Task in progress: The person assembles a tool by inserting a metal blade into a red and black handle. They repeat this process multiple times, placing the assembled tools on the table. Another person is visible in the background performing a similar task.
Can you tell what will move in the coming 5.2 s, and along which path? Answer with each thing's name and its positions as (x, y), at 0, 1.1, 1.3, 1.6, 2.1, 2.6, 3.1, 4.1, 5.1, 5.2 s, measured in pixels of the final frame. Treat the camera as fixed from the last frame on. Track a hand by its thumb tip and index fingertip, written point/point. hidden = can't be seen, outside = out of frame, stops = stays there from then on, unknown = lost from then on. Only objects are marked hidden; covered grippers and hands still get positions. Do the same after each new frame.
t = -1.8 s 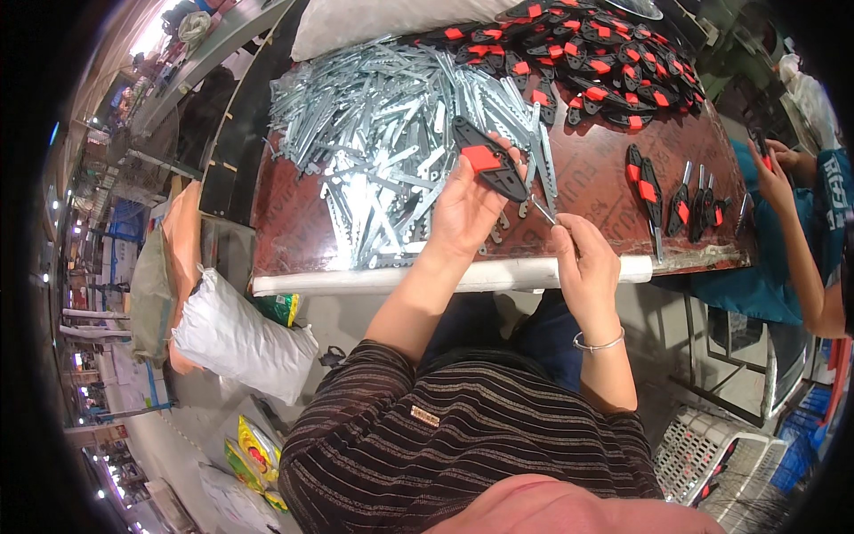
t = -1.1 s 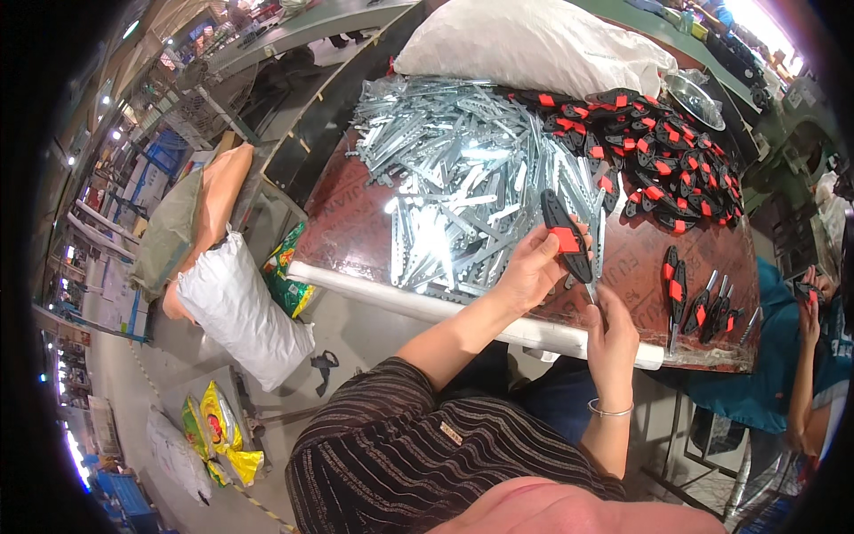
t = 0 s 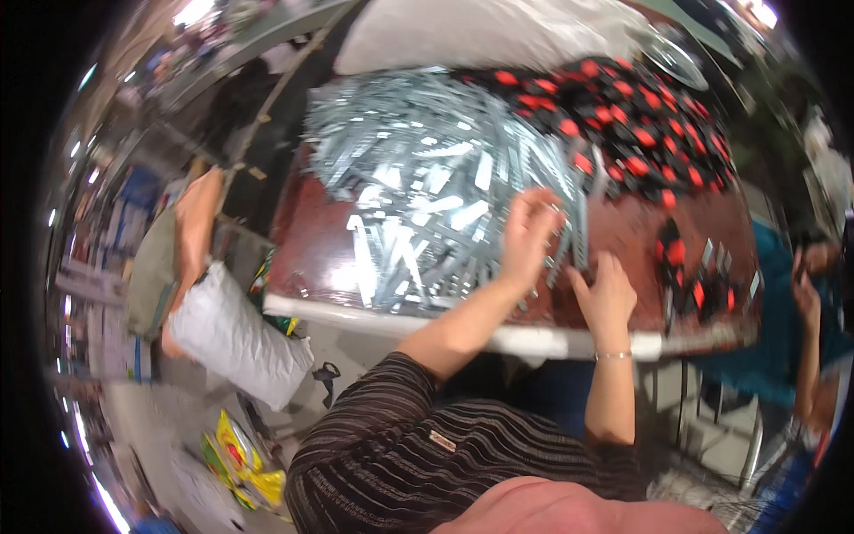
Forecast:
red and black handle: hidden (623, 173) (633, 162) (634, 168) (592, 191) (563, 267) (576, 263) (600, 294) (579, 245) (590, 261)
metal blade strip: hidden (654, 277) (645, 276) (625, 294) (630, 262) (611, 284) (598, 286) (652, 298) (596, 311) (600, 316)
left hand: (556, 214)/(553, 196) (614, 205)/(613, 189) (630, 175)/(617, 143) (626, 171)/(618, 154) (572, 191)/(599, 195) (551, 234)/(572, 229) (553, 235)/(593, 231) (590, 295)/(610, 259) (565, 231)/(584, 215) (579, 247)/(598, 228)
right hand: (583, 271)/(602, 263) (641, 290)/(631, 288) (633, 291)/(626, 281) (635, 292)/(627, 275) (627, 286)/(624, 273) (606, 309)/(604, 294) (581, 306)/(581, 306) (623, 311)/(617, 316) (600, 334)/(610, 317) (597, 329)/(610, 306)

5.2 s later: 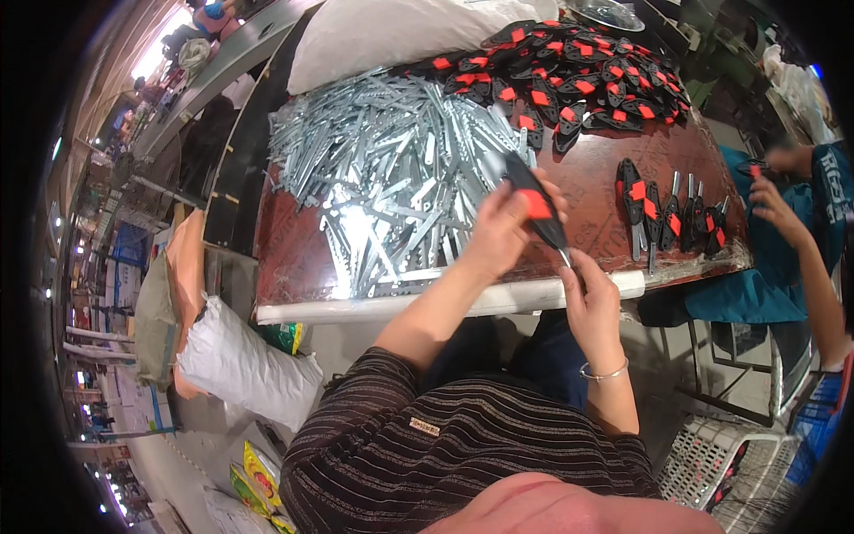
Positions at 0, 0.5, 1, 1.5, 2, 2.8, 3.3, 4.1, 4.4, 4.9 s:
red and black handle: (534, 203) (554, 213) (541, 206) (543, 210) (569, 212) (563, 204) (552, 199) (558, 207) (556, 204) (579, 191)
metal blade strip: (566, 259) (576, 268) (571, 261) (568, 259) (581, 263) (580, 259) (574, 254) (577, 267) (580, 258) (593, 248)
left hand: (520, 193)/(539, 174) (546, 207)/(560, 188) (532, 201)/(547, 182) (532, 202)/(547, 181) (560, 202)/(572, 185) (558, 193)/(566, 178) (538, 189)/(558, 169) (543, 195)/(563, 177) (557, 199)/(570, 182) (586, 189)/(592, 192)
right hand: (565, 273)/(573, 247) (574, 273)/(589, 227) (569, 271)/(581, 232) (569, 270)/(571, 254) (581, 272)/(584, 260) (581, 269)/(584, 256) (575, 260)/(578, 245) (568, 267)/(573, 258) (577, 259)/(584, 243) (596, 248)/(606, 229)

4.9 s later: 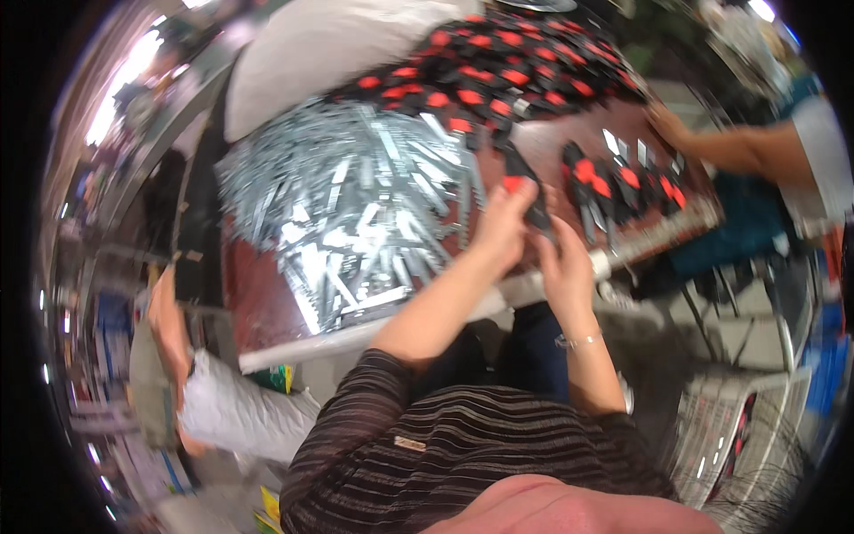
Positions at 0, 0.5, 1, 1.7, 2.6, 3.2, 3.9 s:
red and black handle: (580, 172) (580, 172) (584, 174) (592, 152) (592, 152) (575, 145) (584, 153)
metal blade strip: (592, 222) (592, 222) (585, 225) (590, 204) (562, 193) (555, 196) (545, 194)
red and black handle: (523, 186) (547, 167) (564, 150) (562, 139) (558, 136) (541, 136) (546, 136)
metal blade strip: (548, 239) (558, 228) (539, 206) (555, 203) (526, 222) (525, 226) (524, 240)
bunch of assembled red and black tools: (638, 187) (632, 189) (618, 184) (617, 188) (571, 185) (562, 187) (561, 191)
left hand: (529, 182)/(537, 183) (549, 151)/(557, 162) (580, 174)/(574, 164) (591, 154)/(587, 154) (586, 147)/(584, 145) (561, 143)/(564, 146) (574, 147)/(569, 142)
right hand: (549, 239)/(557, 219) (657, 178)/(690, 180) (623, 170)/(641, 164) (638, 174)/(634, 171) (591, 168)/(589, 160) (572, 156)/(567, 157) (570, 164)/(566, 154)

